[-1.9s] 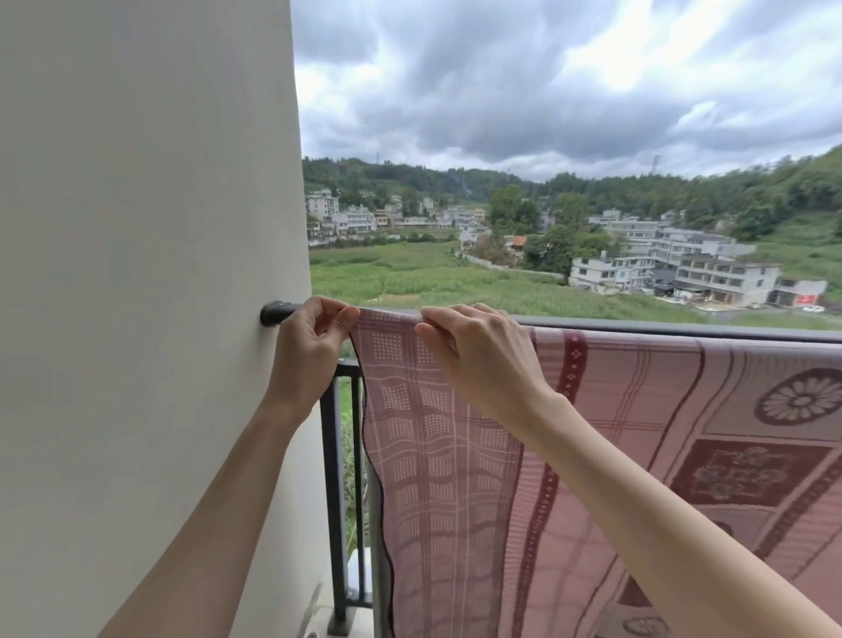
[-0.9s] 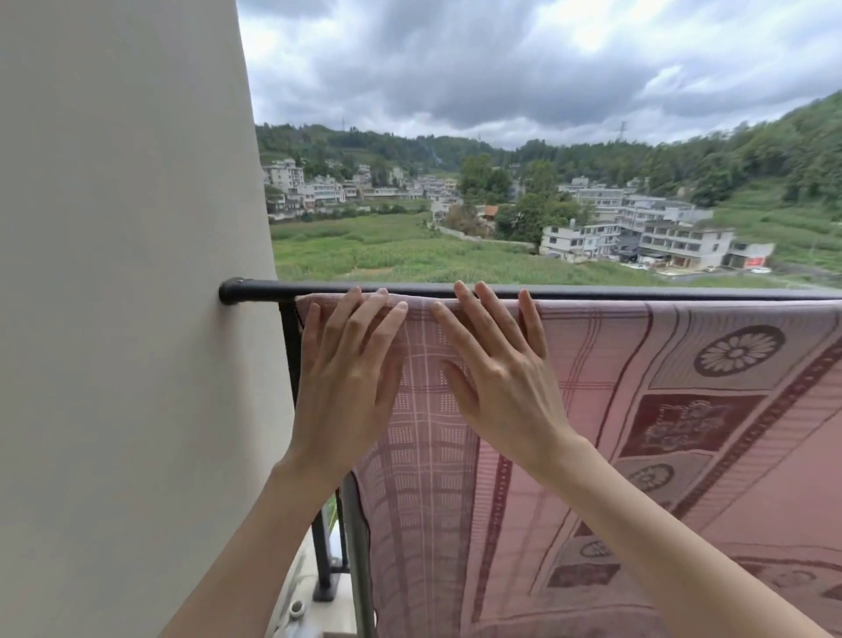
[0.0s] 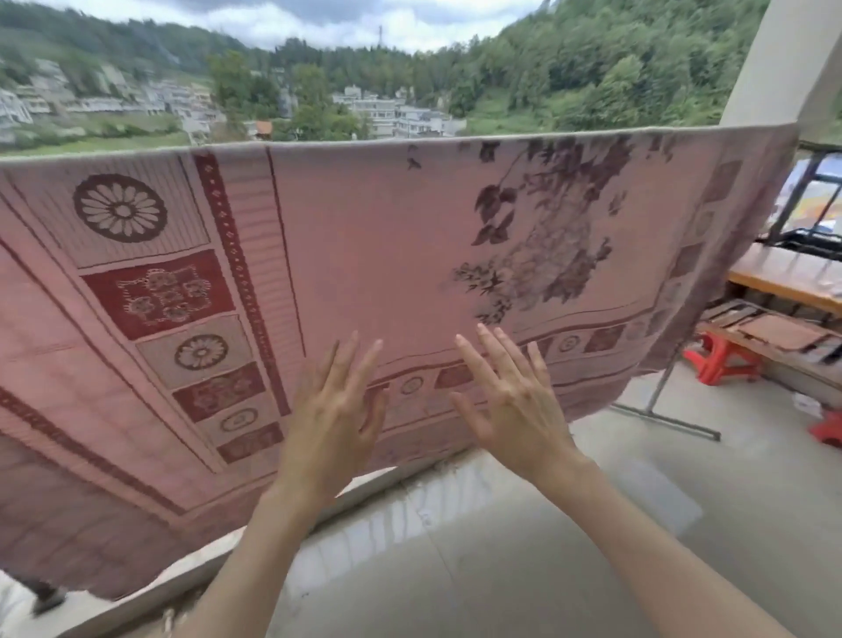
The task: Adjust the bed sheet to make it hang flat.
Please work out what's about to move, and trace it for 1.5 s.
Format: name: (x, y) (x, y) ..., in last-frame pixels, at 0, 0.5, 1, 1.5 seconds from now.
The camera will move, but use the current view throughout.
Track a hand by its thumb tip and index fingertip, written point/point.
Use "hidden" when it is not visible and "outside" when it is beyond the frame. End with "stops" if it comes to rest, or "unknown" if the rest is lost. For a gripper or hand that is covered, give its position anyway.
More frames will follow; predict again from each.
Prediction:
left hand: (386, 393)/(379, 341) (751, 467)/(739, 423) outside outside
right hand: (454, 392)/(460, 340) (839, 494)/outside outside outside

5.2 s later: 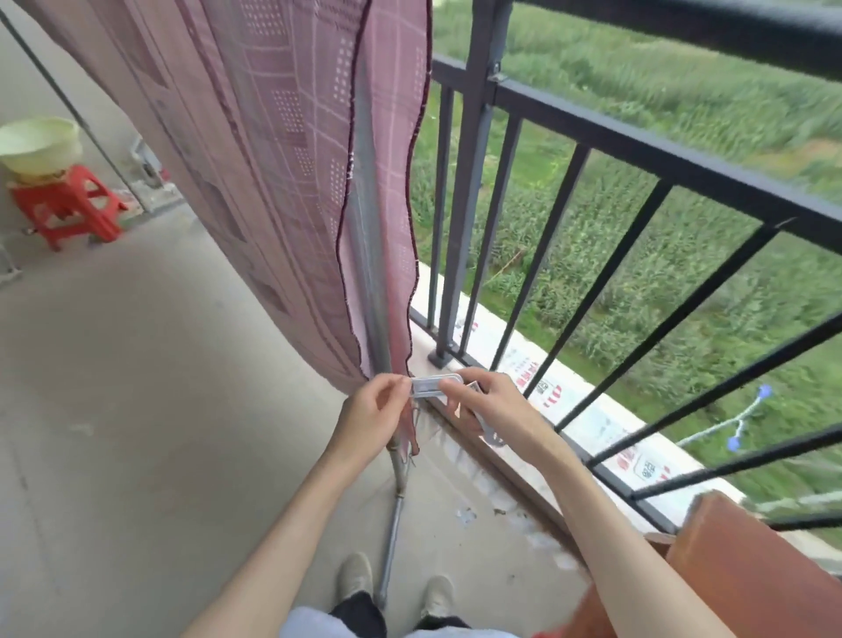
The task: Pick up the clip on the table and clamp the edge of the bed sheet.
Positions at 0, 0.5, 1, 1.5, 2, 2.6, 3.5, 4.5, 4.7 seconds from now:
pink patterned bed sheet: (283, 158) (211, 111) (191, 111) (188, 101) (203, 89) (210, 67) (264, 192) (240, 253) (218, 250)
white plastic clip: (434, 387) (403, 281) (384, 304) (391, 220) (366, 210) (359, 182) (349, 181) (349, 181) hidden
white plastic clip: (487, 424) (454, 312) (421, 342) (433, 265) (407, 239) (388, 203) hidden hidden hidden
left hand: (405, 379)/(416, 390) (349, 235)/(308, 197) (354, 217)/(333, 205) (326, 233)/(321, 232) (329, 222)/(338, 222) (342, 219)/(336, 204) (297, 308)/(295, 316) (284, 328)/(282, 329) (291, 335)/(289, 340)
right hand: (437, 379)/(439, 398) (420, 263)/(406, 280) (388, 292)/(384, 310) (393, 236)/(390, 241) (366, 210)/(380, 237) (336, 194)/(366, 146) (335, 308)/(335, 314) (296, 320)/(294, 318) (301, 333)/(302, 331)

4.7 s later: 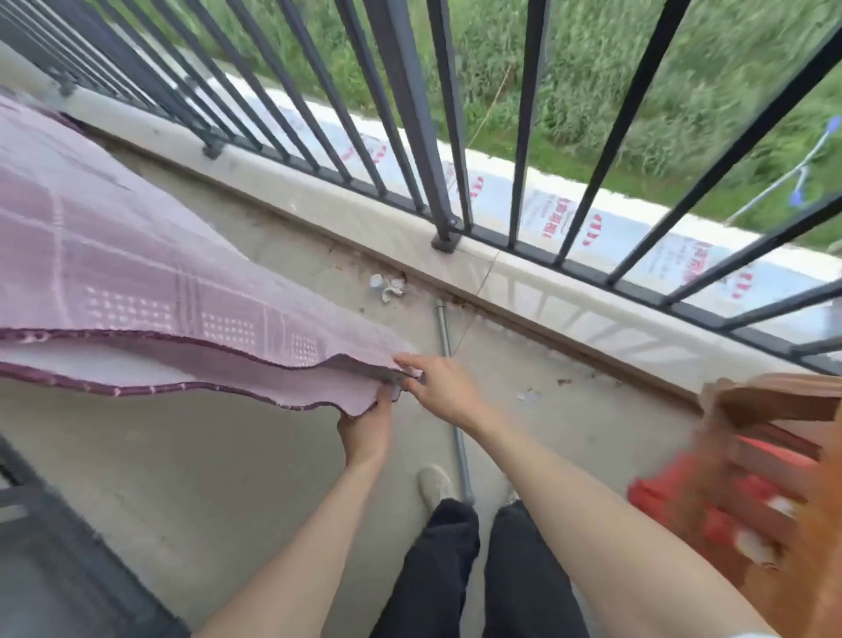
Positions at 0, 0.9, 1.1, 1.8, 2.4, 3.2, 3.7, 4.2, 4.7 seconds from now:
pink patterned bed sheet: (145, 276) (166, 351) (166, 346) (186, 353) (192, 346) (194, 341) (193, 345) (196, 341) (363, 310)
white plastic clip: hidden hidden hidden (413, 435) (404, 441) (363, 430) (368, 425) (383, 423) (383, 423)
left hand: (382, 385)/(379, 390) (366, 410)/(367, 404) (366, 408)/(369, 412) (356, 402)/(370, 414) (356, 405)/(370, 416) (360, 404)/(368, 408) (360, 404)/(355, 401) (354, 407)/(356, 407) (467, 519)/(480, 478)
right hand: (403, 379)/(398, 368) (373, 402)/(358, 398) (372, 402)/(360, 400) (425, 412)/(413, 417) (403, 429)/(407, 443) (369, 441)/(365, 450) (379, 432)/(369, 451) (378, 407)/(363, 428) (529, 567)/(564, 534)

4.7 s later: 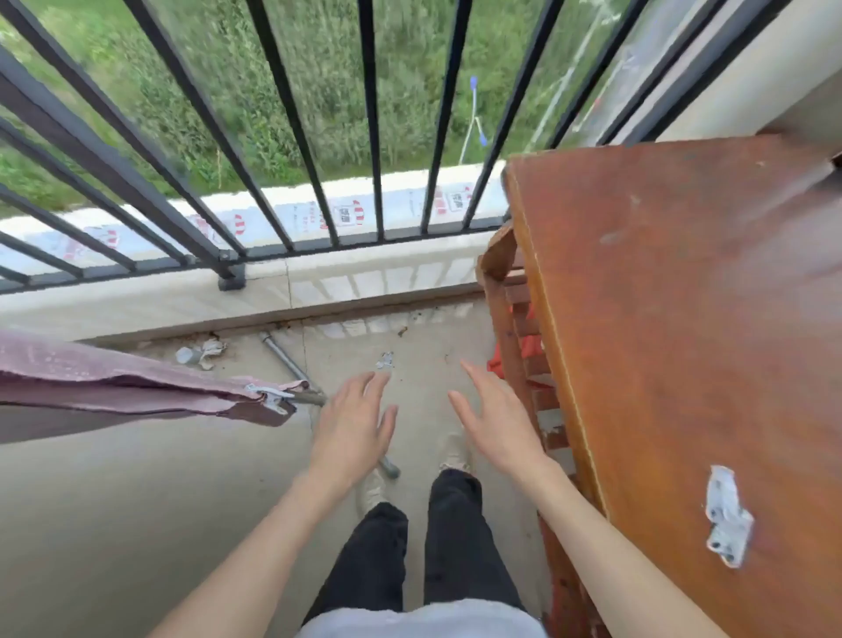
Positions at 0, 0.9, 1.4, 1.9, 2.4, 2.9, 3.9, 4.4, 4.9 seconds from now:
white plastic clip: (721, 495) (790, 489) (678, 478) outside hidden hidden hidden hidden hidden
white plastic clip: (730, 538) (812, 524) (741, 487) outside outside hidden hidden hidden hidden
left hand: (393, 402)/(384, 369) (704, 478)/(744, 476) (630, 453)/(613, 451) outside outside unknown
right hand: (452, 390)/(460, 356) (767, 523)/(769, 508) (690, 471)/(680, 435) outside outside unknown

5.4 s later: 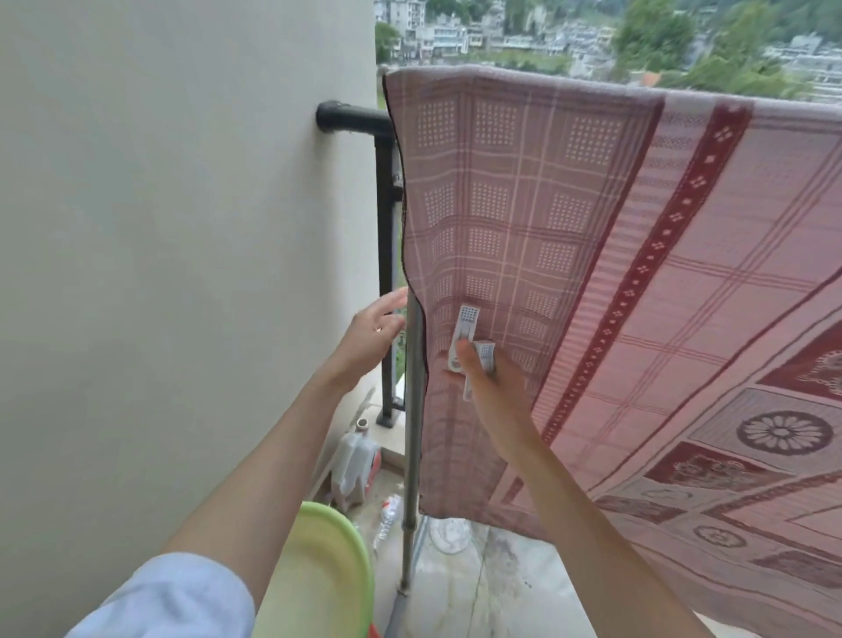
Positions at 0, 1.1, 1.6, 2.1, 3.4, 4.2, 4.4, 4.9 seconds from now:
pink patterned bed sheet: (631, 329) (635, 325) (636, 326) (637, 330) (612, 343) (595, 355) (594, 354) (587, 355)
white plastic clip: (463, 338) (392, 414) (390, 412) (380, 430) (390, 388) (389, 381) stops
white plastic clip: (480, 364) (419, 433) (415, 435) (403, 449) (397, 418) (394, 414) (391, 414) (400, 411)
left hand: (408, 313)/(414, 293) (421, 319)/(412, 309) (415, 354)/(414, 343) (410, 353)/(409, 342) (392, 347)/(389, 351) (391, 349)/(384, 358) stops
right hand: (458, 338)/(446, 351) (389, 426)/(402, 416) (384, 428)/(396, 415) (377, 444)/(395, 437) (380, 402)/(373, 395) (377, 391)/(374, 379) (378, 394)/(372, 381) (384, 391)/(379, 380)

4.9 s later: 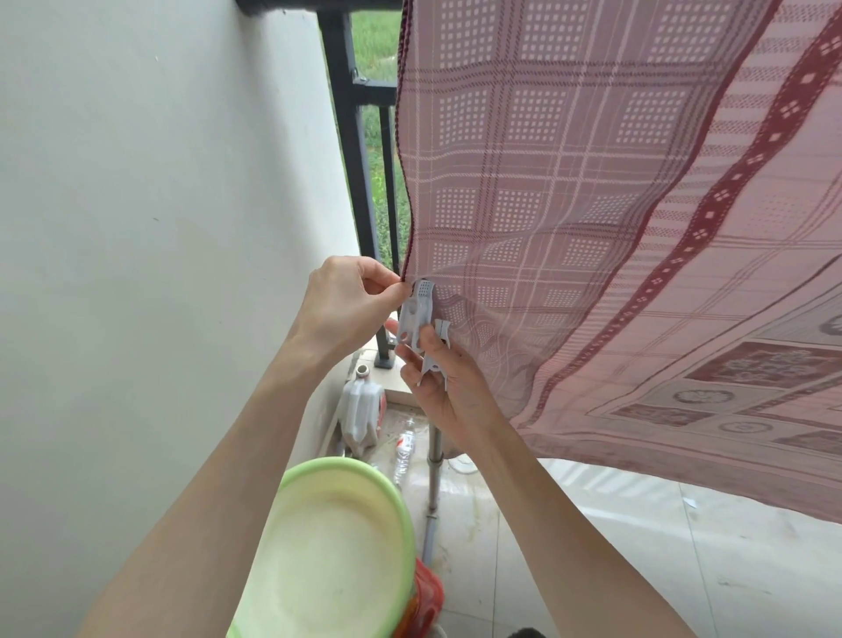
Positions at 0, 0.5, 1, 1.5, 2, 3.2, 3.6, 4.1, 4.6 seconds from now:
pink patterned bed sheet: (631, 250) (586, 269) (579, 315) (554, 323) (553, 335) (555, 360) (549, 363) (542, 370) (542, 369)
white plastic clip: (437, 349) (455, 408) (458, 413) (439, 432) (440, 423) (450, 435) (487, 451) (450, 470) (445, 454)
left hand: (414, 277)/(408, 291) (394, 372)/(408, 359) (426, 399)/(440, 398) (394, 411)/(401, 409) (418, 404)/(425, 403) (425, 419)/(430, 416) (413, 415)/(415, 418) (416, 423)/(421, 423) (425, 435)/(432, 413)
right hand: (415, 327)/(402, 316) (424, 404)/(450, 411) (449, 414)/(452, 406) (418, 426)/(425, 428) (421, 418)/(423, 423) (426, 434)/(445, 432) (475, 451)/(480, 457) (442, 472)/(437, 481) (432, 457)/(430, 445)

